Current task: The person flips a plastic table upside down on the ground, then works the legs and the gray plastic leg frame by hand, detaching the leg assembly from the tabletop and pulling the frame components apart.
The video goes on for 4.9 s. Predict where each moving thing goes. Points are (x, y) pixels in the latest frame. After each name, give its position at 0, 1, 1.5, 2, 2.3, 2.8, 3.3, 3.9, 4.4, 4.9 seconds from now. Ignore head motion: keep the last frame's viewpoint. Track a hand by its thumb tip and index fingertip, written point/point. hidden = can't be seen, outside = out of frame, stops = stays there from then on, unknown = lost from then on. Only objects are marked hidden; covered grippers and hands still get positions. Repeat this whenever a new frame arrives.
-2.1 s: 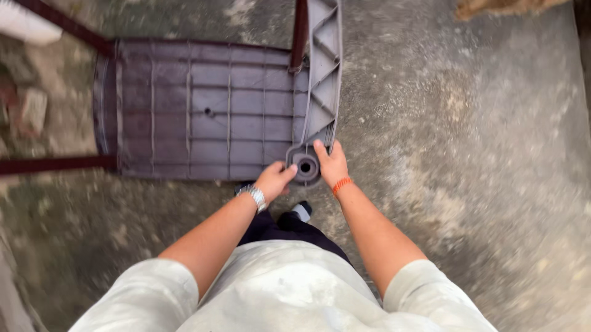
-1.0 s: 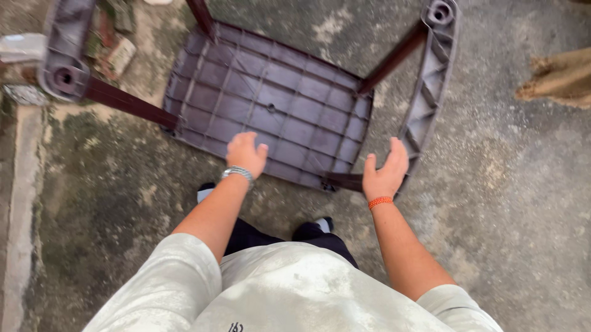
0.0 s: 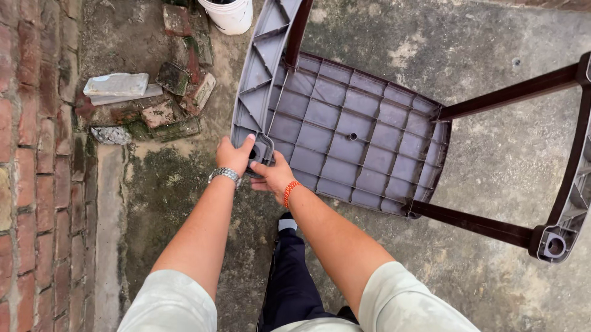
plastic table with brown legs and gray braces: (353, 136) (402, 230) (407, 264) (407, 275) (408, 260) (403, 249) (382, 249) (376, 250) (383, 243) (388, 248)
left hand: (256, 132)/(235, 137) (323, 223)/(292, 217) (325, 294)/(300, 287) (322, 315)/(301, 308) (320, 317)/(300, 311) (319, 320)/(300, 312) (325, 324)/(313, 311) (324, 327)/(309, 310) (324, 320)/(305, 303) (328, 323)/(308, 310)
right hand: (250, 165)/(262, 151) (332, 242)/(328, 234) (336, 309)/(331, 287) outside/(338, 307) outside/(338, 305) (336, 317)/(332, 300) (330, 320)/(334, 305) (331, 326)/(338, 312) stops

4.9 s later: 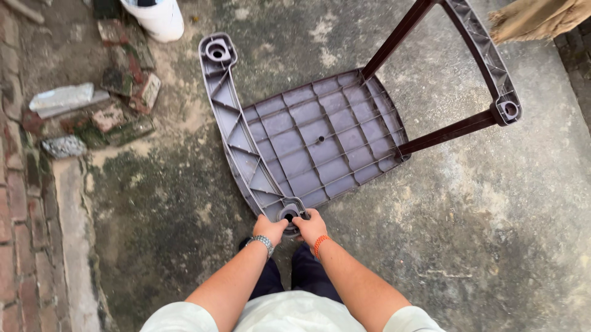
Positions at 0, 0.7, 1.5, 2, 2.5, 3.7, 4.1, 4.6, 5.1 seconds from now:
plastic table with brown legs and gray braces: (320, 139) (330, 145) (326, 140) (324, 146) (326, 153) (330, 146) stops
left hand: (288, 218)/(270, 219) (288, 216)/(272, 219) (265, 231)/(255, 222) (254, 221)/(285, 197) (263, 228)/(287, 196) (287, 226)/(292, 212) (286, 225)/(290, 212) (280, 226)/(277, 211) (281, 226)/(278, 211)
right hand: (294, 217)/(300, 211) (291, 218)/(301, 212) (294, 222)/(307, 217) (275, 232)/(315, 226) (293, 230)/(295, 226) (287, 231)/(297, 233) (286, 228)/(297, 232) (278, 232)/(286, 237) (278, 231)/(286, 238)

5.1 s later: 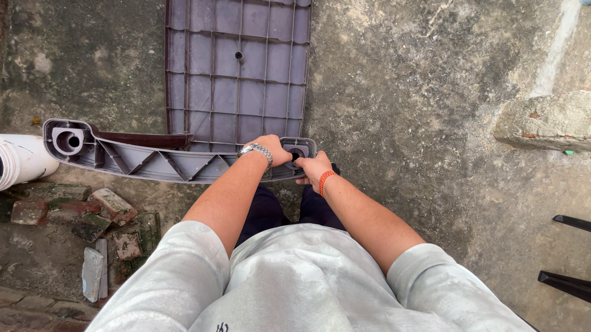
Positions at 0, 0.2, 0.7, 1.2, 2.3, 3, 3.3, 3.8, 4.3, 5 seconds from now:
left hand: (291, 159)/(276, 151) (289, 158)/(278, 145) (290, 156)/(283, 138) (289, 157)/(278, 144) (289, 156)/(279, 141) (290, 155)/(282, 140) (288, 156)/(277, 145) (290, 160)/(275, 157) (289, 158)/(278, 146) (292, 155)/(285, 140)
right hand: (295, 161)/(306, 156) (298, 158)/(310, 150) (300, 154)/(306, 141) (298, 157)/(307, 144) (298, 155)/(310, 144) (299, 155)/(304, 142) (297, 158)/(306, 143) (294, 163)/(304, 161) (296, 160)/(309, 152) (300, 154)/(303, 141)

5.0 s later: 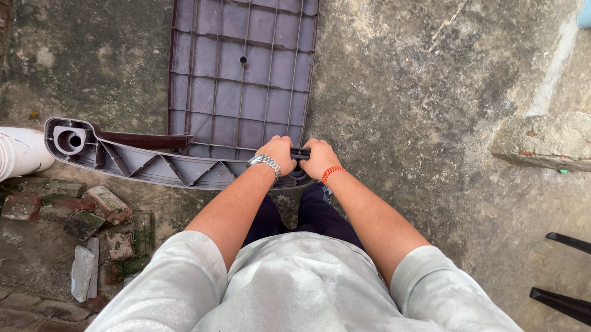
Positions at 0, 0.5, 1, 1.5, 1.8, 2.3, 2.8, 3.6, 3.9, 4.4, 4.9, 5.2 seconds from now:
left hand: (295, 164)/(288, 149) (290, 165)/(278, 157) (291, 167)/(274, 165) (291, 164)/(285, 147) (292, 165)/(287, 148) (292, 164)/(285, 148) (290, 169)/(277, 162) (294, 164)/(287, 149) (294, 164)/(285, 149) (290, 167)/(278, 157) (291, 166)/(277, 160) (293, 163)/(286, 147)
right hand: (303, 164)/(306, 150) (298, 171)/(306, 164) (294, 171)/(303, 169) (299, 164)/(311, 150) (302, 164)/(306, 151) (300, 163)/(307, 151) (296, 171)/(307, 167) (303, 163)/(307, 152) (302, 163)/(308, 150) (298, 170)/(308, 164) (297, 169)/(305, 167) (301, 163)/(310, 149)

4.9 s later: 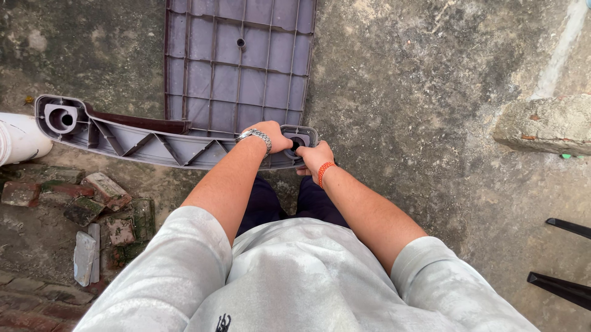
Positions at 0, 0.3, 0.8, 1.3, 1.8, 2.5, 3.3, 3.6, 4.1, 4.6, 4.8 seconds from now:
left hand: (290, 146)/(276, 140) (292, 143)/(284, 126) (291, 141)/(283, 126) (292, 141)/(285, 126) (293, 142)/(280, 127) (239, 143)/(222, 108) (199, 206)/(163, 186) (157, 215)/(118, 194) (95, 206)/(56, 178) (68, 146)/(37, 109) (66, 125)/(47, 88)
right hand: (296, 149)/(304, 148) (300, 142)/(309, 129) (300, 141)/(306, 128) (299, 143)/(304, 128) (299, 144)/(307, 125) (263, 141)/(262, 102) (238, 185)/(215, 153) (183, 195)/(157, 163) (120, 193)/(97, 160) (96, 142)/(74, 103) (99, 124)/(83, 84)

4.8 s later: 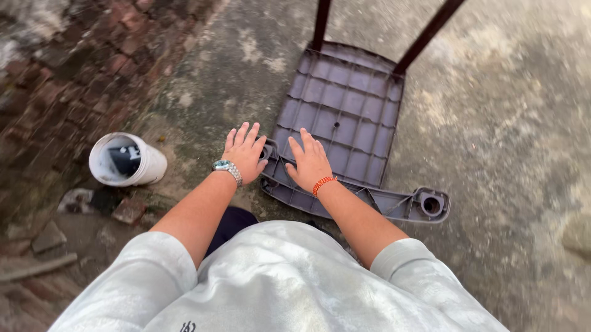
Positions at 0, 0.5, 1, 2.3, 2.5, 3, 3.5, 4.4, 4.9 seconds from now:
left hand: (265, 162)/(264, 136) (262, 158)/(277, 145) (264, 162)/(275, 152) (257, 168)/(259, 160) (257, 168)/(258, 161) (258, 166)/(258, 160) (258, 166)/(259, 158) (261, 172)/(275, 167) (263, 171)/(275, 165)
right hand: (289, 166)/(292, 138) (298, 156)/(319, 143) (269, 181)/(292, 176) (254, 171)/(255, 182) (254, 171)/(254, 182) (255, 169)/(254, 182) (256, 172)/(254, 186) (260, 174)/(261, 186) (261, 173)/(261, 189)

